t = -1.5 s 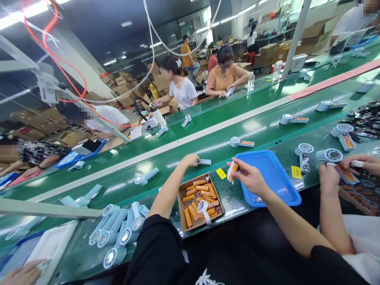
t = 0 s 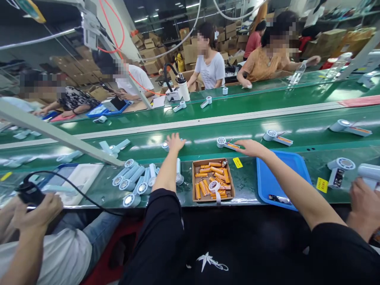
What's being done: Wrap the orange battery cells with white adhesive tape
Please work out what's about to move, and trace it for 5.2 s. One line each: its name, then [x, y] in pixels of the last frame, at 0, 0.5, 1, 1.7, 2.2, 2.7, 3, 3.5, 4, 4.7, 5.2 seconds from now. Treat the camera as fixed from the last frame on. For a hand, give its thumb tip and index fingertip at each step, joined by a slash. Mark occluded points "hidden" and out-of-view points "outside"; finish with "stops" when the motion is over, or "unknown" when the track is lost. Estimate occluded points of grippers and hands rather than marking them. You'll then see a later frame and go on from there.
small white tape roll: [214, 187] [214, 187] [215, 185] [193, 188] [203, 190] [209, 192] [212, 195] [215, 187] [210, 183] stops
orange battery cell: [234, 146] [236, 155] stops
orange battery cell: hidden hidden hidden hidden hidden [223, 185] [220, 189] [229, 178] [264, 169] [261, 160] [221, 144]
light blue handheld fan housing: [226, 144] [231, 154] stops
light blue handheld fan housing: [168, 145] [171, 162] [170, 167] [170, 167] [170, 167] [170, 167] [170, 167] [170, 167] [170, 167] [216, 147] [218, 146]
left hand: [187, 140]/[182, 135] [175, 164]/[169, 166] [214, 191]/[214, 189] [195, 197]/[199, 188] [199, 200]/[206, 195] [204, 200]/[212, 196] [210, 201]/[216, 199] [224, 199]/[222, 194] [196, 171]/[195, 168] [210, 149]/[213, 148] [216, 141]/[218, 141]
right hand: [236, 149]/[232, 145] [249, 190]/[245, 188] [230, 198]/[227, 196] [204, 221]/[210, 228] [212, 168]/[213, 165] [219, 187]/[213, 176] [221, 193]/[210, 185] [222, 182]/[229, 171] [260, 172]/[269, 162] [260, 159]/[266, 151] [222, 145]/[217, 142]

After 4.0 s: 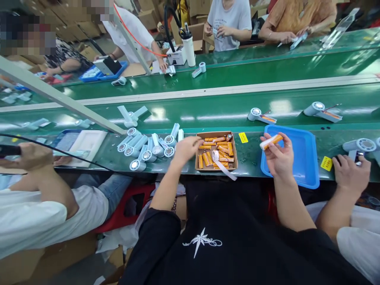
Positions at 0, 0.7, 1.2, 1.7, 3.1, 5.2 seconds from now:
small white tape roll: [216, 156] [216, 156] [216, 156] [216, 156] [205, 162] [218, 174]
orange battery cell: [272, 142] [271, 132] [228, 115] hidden [280, 113] [280, 113]
light blue handheld fan housing: [172, 135] [222, 118] [224, 117] [226, 113] [272, 110] [272, 110]
left hand: [199, 141]/[198, 139] [214, 120]/[218, 120] [222, 112]/[224, 113] [226, 111]/[227, 108] [197, 165]/[204, 165] [218, 167]/[222, 157]
right hand: [268, 143]/[279, 134] [271, 130]/[279, 122] [228, 117]/[223, 113] [225, 120]/[226, 118] [218, 148]/[216, 143] [232, 165]/[229, 158]

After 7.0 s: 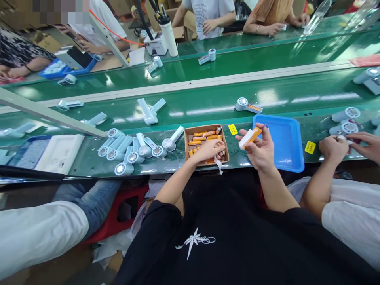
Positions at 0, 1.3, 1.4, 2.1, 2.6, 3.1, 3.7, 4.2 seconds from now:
small white tape roll: [217, 158] [212, 150] [212, 150] [212, 150] [212, 150] [212, 150] [213, 149] [203, 154]
orange battery cell: [251, 138] [235, 110] [225, 105] [227, 110] [228, 113] hidden hidden [246, 106]
light blue handheld fan housing: [146, 111] [211, 113] [210, 112] [213, 111] [222, 112] [222, 109] [236, 101] [241, 103]
left hand: [226, 146]/[223, 148] [207, 117]/[208, 117] [209, 114]/[209, 114] [213, 109]/[214, 108] [218, 109]/[219, 108] [221, 107]/[222, 107] [205, 154]/[215, 153] [203, 161]/[207, 156]
right hand: [247, 142]/[255, 123] [230, 115]/[232, 107] [220, 113]/[220, 106] [214, 116]/[213, 116] [223, 113]/[223, 113] [220, 116]/[222, 114] [235, 109]/[236, 107] [215, 164]/[214, 161]

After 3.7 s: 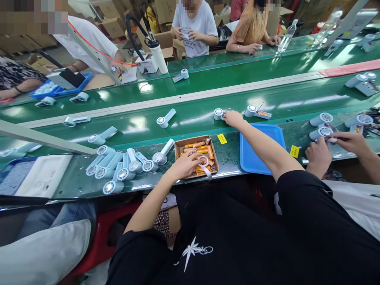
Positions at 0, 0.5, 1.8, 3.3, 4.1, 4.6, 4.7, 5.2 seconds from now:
small white tape roll: [204, 161] [193, 167] [197, 170] [212, 157] [216, 192] [202, 186] [202, 186] hidden
orange battery cell: hidden hidden [210, 163] [226, 147] [258, 132] [265, 150] [266, 150] [266, 144]
light blue handheld fan housing: [221, 115] [251, 111] stops
light blue handheld fan housing: [166, 119] [166, 119] [166, 119] [166, 119] [166, 119] [166, 119] [166, 119] [199, 109]
left hand: [196, 166]/[205, 165] [193, 174]/[197, 169] [194, 178]/[200, 174] [220, 164]/[216, 157] [217, 200]/[216, 195] [197, 148]/[199, 151] [199, 133]/[197, 131] [200, 120]/[200, 112]
right hand: [223, 120]/[224, 118] [206, 175]/[205, 172] [216, 154]/[213, 152] [219, 151]/[230, 141] [249, 136]/[263, 123] [260, 152]/[272, 144] [262, 152]/[273, 144] [263, 147]/[272, 138]

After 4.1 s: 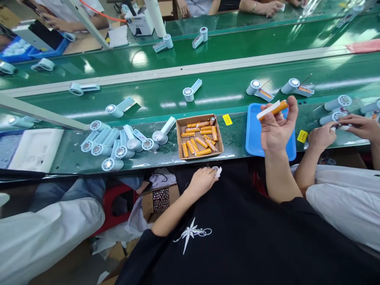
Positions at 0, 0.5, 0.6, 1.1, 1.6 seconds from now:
small white tape roll: [217, 172] [205, 165] [205, 165] hidden hidden
orange battery cell: [274, 109] [277, 131] [278, 130] [279, 124] [228, 86]
light blue handheld fan housing: [192, 90] [192, 90] [192, 90] [204, 82] [215, 91]
left hand: [218, 179]/[217, 174] [202, 125]/[203, 129] [203, 109]/[201, 107] [204, 97]/[204, 86] [203, 100]/[209, 101]
right hand: [264, 113]/[282, 98] [272, 133]/[284, 124] [273, 133]/[285, 125] [275, 127]/[286, 118] [224, 89]/[226, 79]

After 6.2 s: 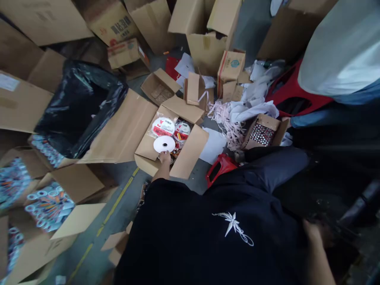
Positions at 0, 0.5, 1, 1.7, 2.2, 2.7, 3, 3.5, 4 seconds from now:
large white tape roll: [164, 144] [185, 144] [212, 144] [307, 211] [314, 221] [318, 230] [308, 223] [309, 229] [306, 227]

